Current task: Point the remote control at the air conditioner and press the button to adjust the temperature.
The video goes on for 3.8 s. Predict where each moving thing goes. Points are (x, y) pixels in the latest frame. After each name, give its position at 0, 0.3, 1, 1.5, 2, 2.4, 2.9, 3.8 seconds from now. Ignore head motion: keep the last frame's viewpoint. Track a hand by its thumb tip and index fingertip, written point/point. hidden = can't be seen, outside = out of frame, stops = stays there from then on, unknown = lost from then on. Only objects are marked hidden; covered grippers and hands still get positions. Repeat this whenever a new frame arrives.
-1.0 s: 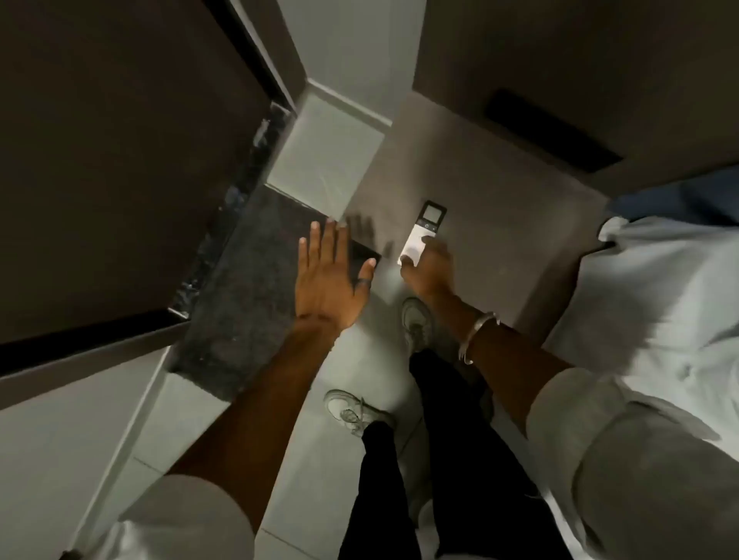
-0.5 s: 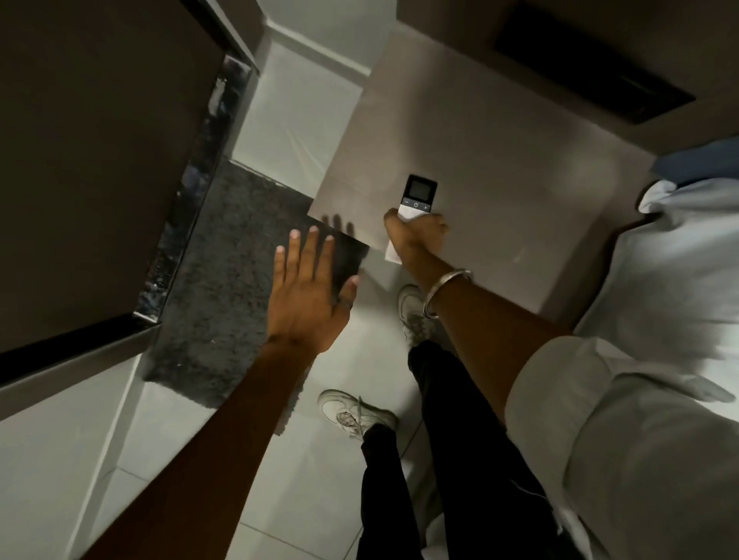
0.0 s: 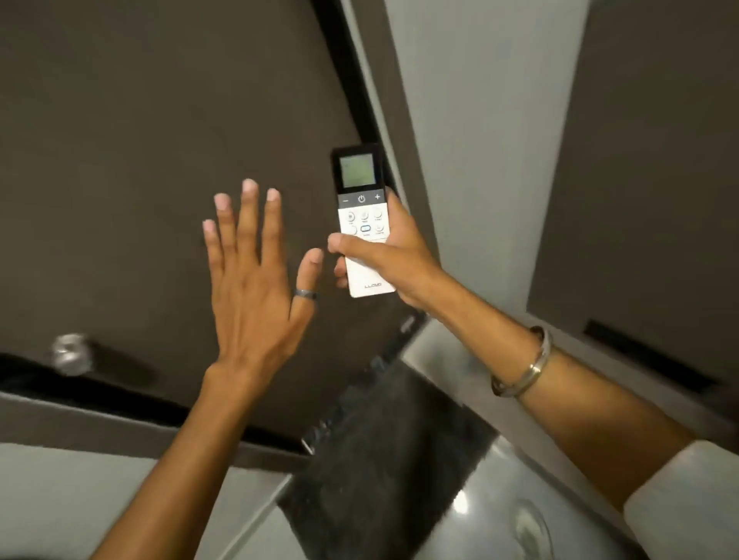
white and black AC remote control: (364, 221) outside hidden hidden hidden hidden hidden hidden
right hand: (333, 246)/(351, 212) outside unknown

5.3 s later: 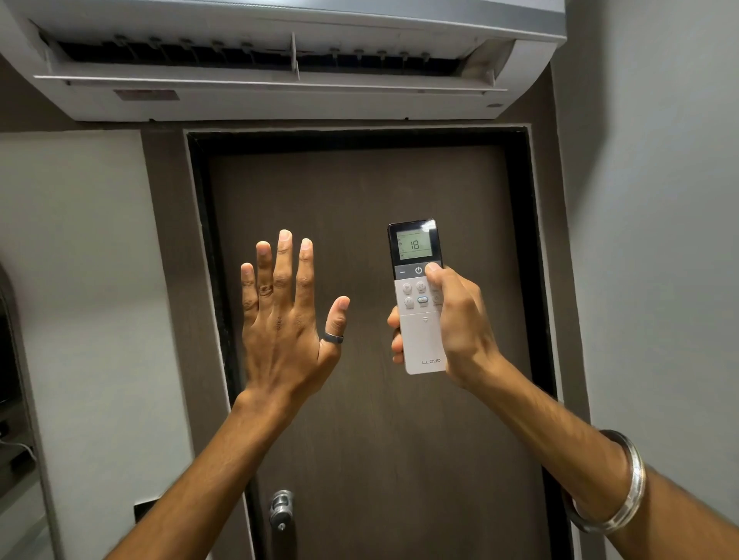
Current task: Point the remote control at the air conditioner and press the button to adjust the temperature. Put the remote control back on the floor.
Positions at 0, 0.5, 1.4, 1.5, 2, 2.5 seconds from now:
white and black AC remote control: (420, 297) (423, 292) (427, 286) (425, 287) (449, 318) outside
left hand: (340, 293)/(298, 239) (344, 291)/(302, 236) (341, 288)/(299, 234) (343, 289)/(301, 235) (382, 322)/(344, 271) outside
right hand: (429, 266)/(404, 290) (430, 262)/(405, 284) (435, 257)/(406, 280) (434, 257)/(405, 280) (443, 298)/(434, 320) outside

